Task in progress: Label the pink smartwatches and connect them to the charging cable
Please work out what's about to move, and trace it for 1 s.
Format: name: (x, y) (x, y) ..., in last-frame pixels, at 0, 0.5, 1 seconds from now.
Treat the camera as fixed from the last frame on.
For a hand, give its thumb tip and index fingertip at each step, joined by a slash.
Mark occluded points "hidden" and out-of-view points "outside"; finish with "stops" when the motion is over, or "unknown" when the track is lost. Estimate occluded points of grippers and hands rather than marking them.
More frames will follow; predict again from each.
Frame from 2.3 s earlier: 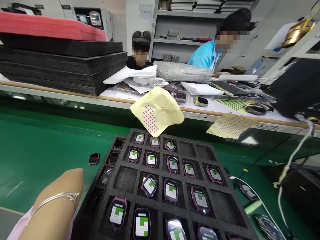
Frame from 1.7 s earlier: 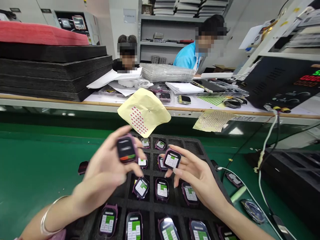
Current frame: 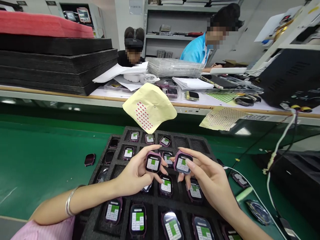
left hand: (162, 174)/(162, 146) (160, 165)/(161, 148) (162, 170)/(160, 143)
right hand: (186, 160)/(179, 149) (184, 168)/(177, 149) (179, 169)/(176, 147)

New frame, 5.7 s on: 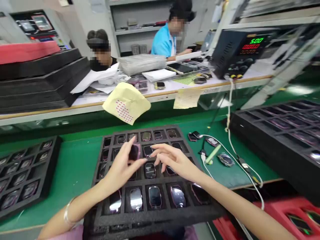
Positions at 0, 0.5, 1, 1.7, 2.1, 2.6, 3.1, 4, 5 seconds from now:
pink smartwatch: (134, 152) (147, 154) (150, 162) (149, 168) (149, 168) (150, 169) (148, 163) (149, 164) (123, 129)
left hand: (143, 157)/(137, 136) (151, 160)/(149, 144) (158, 173)/(152, 149) (159, 182)/(152, 156) (159, 182)/(152, 158) (159, 184)/(152, 158) (154, 172)/(150, 153) (154, 173)/(150, 155) (128, 122)/(131, 122)
right hand: (158, 154)/(151, 147) (152, 151)/(144, 144) (155, 164)/(145, 150) (155, 172)/(143, 157) (154, 171)/(143, 157) (155, 172)/(143, 159) (151, 162)/(143, 148) (151, 162)/(144, 148) (128, 120)/(125, 119)

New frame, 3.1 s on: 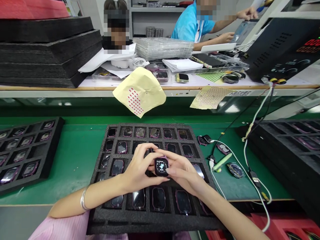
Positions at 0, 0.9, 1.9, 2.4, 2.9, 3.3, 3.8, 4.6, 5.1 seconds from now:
pink smartwatch: (161, 167) (160, 167) (132, 122) (129, 117) (131, 128) (137, 150) (139, 167) (148, 170) (148, 168)
small red arrow sticker: hidden hidden hidden hidden (138, 120) (133, 145) (139, 162) (152, 167) (151, 166)
light green pen: (223, 161) (223, 161) (223, 161) (223, 161) (223, 161) (223, 161) (227, 161) (236, 161) (173, 157)
left hand: (165, 177)/(164, 156) (165, 178)/(163, 158) (139, 115)/(141, 116) (139, 113)/(140, 114) (138, 133)/(132, 117) (142, 159)/(138, 129) (142, 170)/(143, 158) (149, 174)/(155, 164) (149, 175)/(154, 164)
right hand: (167, 169)/(156, 149) (164, 167)/(157, 149) (139, 113)/(135, 112) (139, 113)/(135, 112) (138, 119)/(140, 122) (133, 145)/(137, 147) (198, 144)/(198, 145) (232, 158)/(230, 148) (157, 155)/(155, 156)

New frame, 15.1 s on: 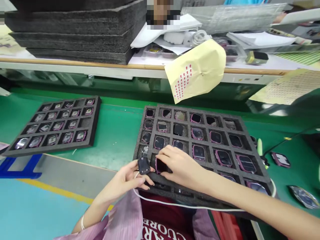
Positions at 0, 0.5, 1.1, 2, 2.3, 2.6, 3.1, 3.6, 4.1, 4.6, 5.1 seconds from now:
white charging cable with black dock: (144, 165) (152, 174) (153, 175) (155, 174) (155, 174) (155, 174) (141, 162) (170, 161) (170, 162) (167, 171) (169, 172)
pink smartwatch: hidden hidden hidden hidden hidden hidden hidden (183, 174) (187, 168) (172, 167) (172, 168)
left hand: (146, 179)/(151, 165) (164, 174)/(166, 162) (162, 169)/(164, 163) (161, 169)/(161, 168) (161, 169)/(161, 167) (161, 169)/(162, 166) (151, 166)/(147, 158) (178, 171)/(177, 161) (180, 175)/(177, 162) (178, 170)/(176, 166) (178, 170)/(176, 169)
right hand: (163, 168)/(159, 162) (161, 172)/(153, 159) (159, 174)/(154, 160) (159, 174)/(155, 160) (159, 174)/(154, 160) (159, 174)/(155, 160) (164, 172)/(160, 157) (188, 181)/(183, 170) (188, 176)/(183, 162) (174, 172)/(169, 159) (173, 174)/(171, 158)

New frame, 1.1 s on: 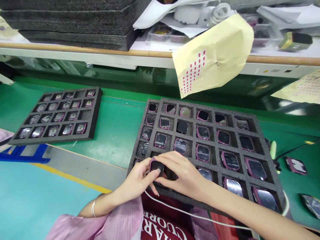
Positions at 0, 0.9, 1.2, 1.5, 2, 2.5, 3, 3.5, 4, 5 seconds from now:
white charging cable with black dock: (151, 175) (153, 173) (153, 173) (154, 174) (139, 160) (171, 162) (170, 163) (166, 172) (169, 173) (169, 177)
pink smartwatch: hidden hidden hidden hidden hidden (184, 175) (189, 170) (172, 167) (173, 169) (173, 172)
left hand: (161, 169)/(164, 162) (161, 169)/(161, 167) (160, 169)/(161, 166) (161, 169)/(162, 165) (149, 166)/(146, 156) (178, 173)/(178, 161) (181, 178)/(179, 163) (179, 172)/(177, 167) (179, 172)/(177, 170) (178, 176)/(175, 166)
right hand: (157, 174)/(153, 159) (158, 174)/(154, 159) (158, 174)/(154, 159) (158, 174)/(154, 160) (163, 172)/(161, 156) (189, 183)/(185, 171) (189, 178)/(185, 163) (175, 174)/(170, 160) (173, 176)/(171, 159) (176, 178)/(174, 163)

